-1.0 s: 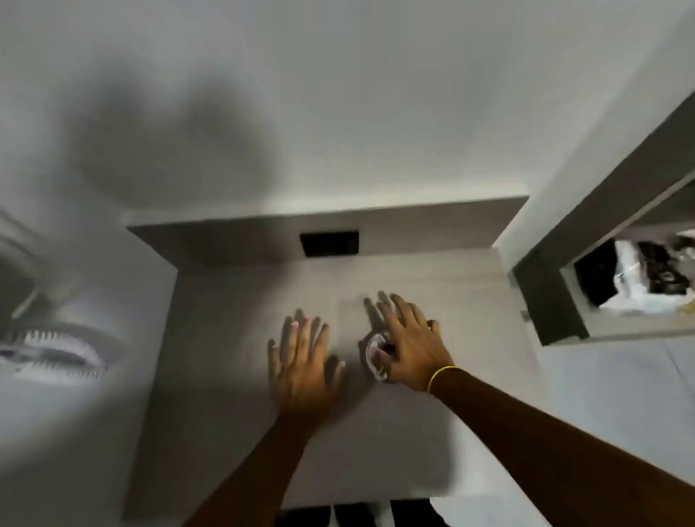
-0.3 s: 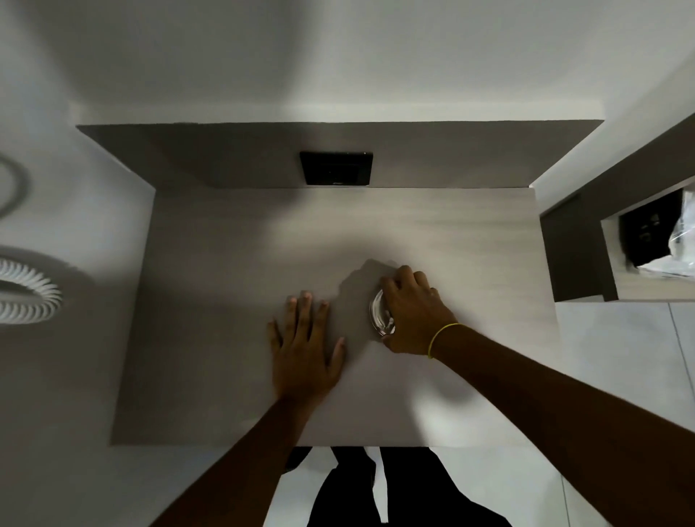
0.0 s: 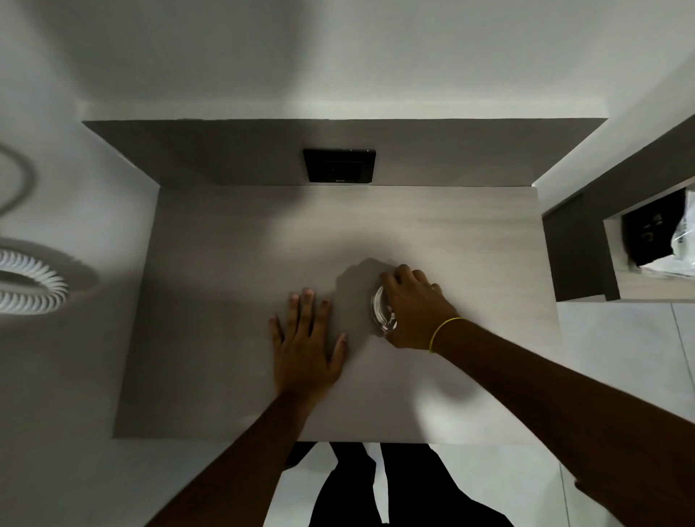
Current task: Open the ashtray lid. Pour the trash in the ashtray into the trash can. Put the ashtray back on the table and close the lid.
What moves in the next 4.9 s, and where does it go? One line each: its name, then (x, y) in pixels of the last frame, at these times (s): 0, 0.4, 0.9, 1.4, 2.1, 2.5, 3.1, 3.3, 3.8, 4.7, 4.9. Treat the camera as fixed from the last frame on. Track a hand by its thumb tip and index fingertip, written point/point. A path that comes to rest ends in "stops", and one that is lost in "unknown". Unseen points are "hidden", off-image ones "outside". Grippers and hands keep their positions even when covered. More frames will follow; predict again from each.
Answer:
round metal ashtray lid with center hole: (397, 309) (449, 303) (477, 305) stops
round metal ashtray bowl: hidden (399, 308) (399, 308) (399, 308) (322, 389) (226, 497) (265, 434) (269, 429) (257, 449) (371, 287) (390, 280)
left hand: (342, 334)/(322, 298) (339, 336)/(321, 300) (335, 338)/(320, 301) (335, 338)/(320, 302) (267, 424)/(259, 393) outside outside outside outside (309, 325)/(297, 287) (339, 306)/(327, 273)
right hand: (386, 341)/(385, 284) (428, 330)/(436, 272) (462, 336)/(474, 275) (423, 298)/(424, 274) (348, 393)/(336, 367) (240, 494)/(209, 462) (281, 431)/(239, 437) (281, 430)/(249, 432) (266, 454)/(249, 428) (386, 264)/(384, 266) (406, 260)/(406, 258)

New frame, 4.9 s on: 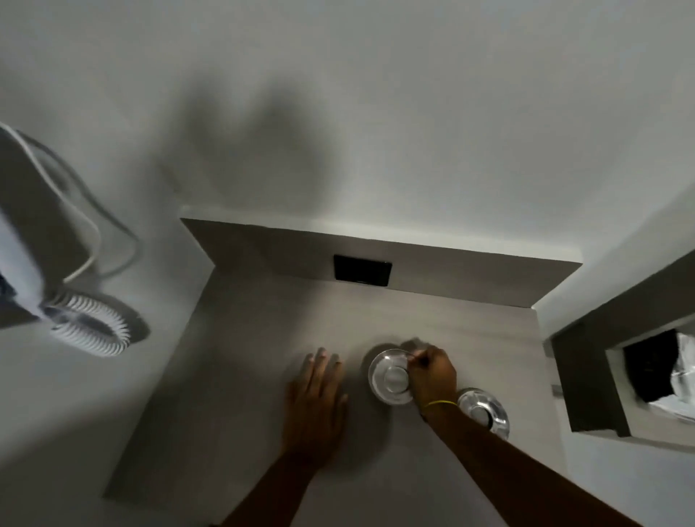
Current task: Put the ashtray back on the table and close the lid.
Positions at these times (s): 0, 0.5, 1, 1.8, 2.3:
round metal ashtray lid with center hole: (481, 415) (481, 415) (479, 419) (389, 383) (386, 387)
left hand: (343, 395)/(337, 361) (347, 411)/(338, 375) stops
right hand: (410, 360)/(410, 358) (408, 381)/(409, 377) (450, 441)/(461, 386) (368, 406)/(381, 359) (364, 408)/(376, 361)

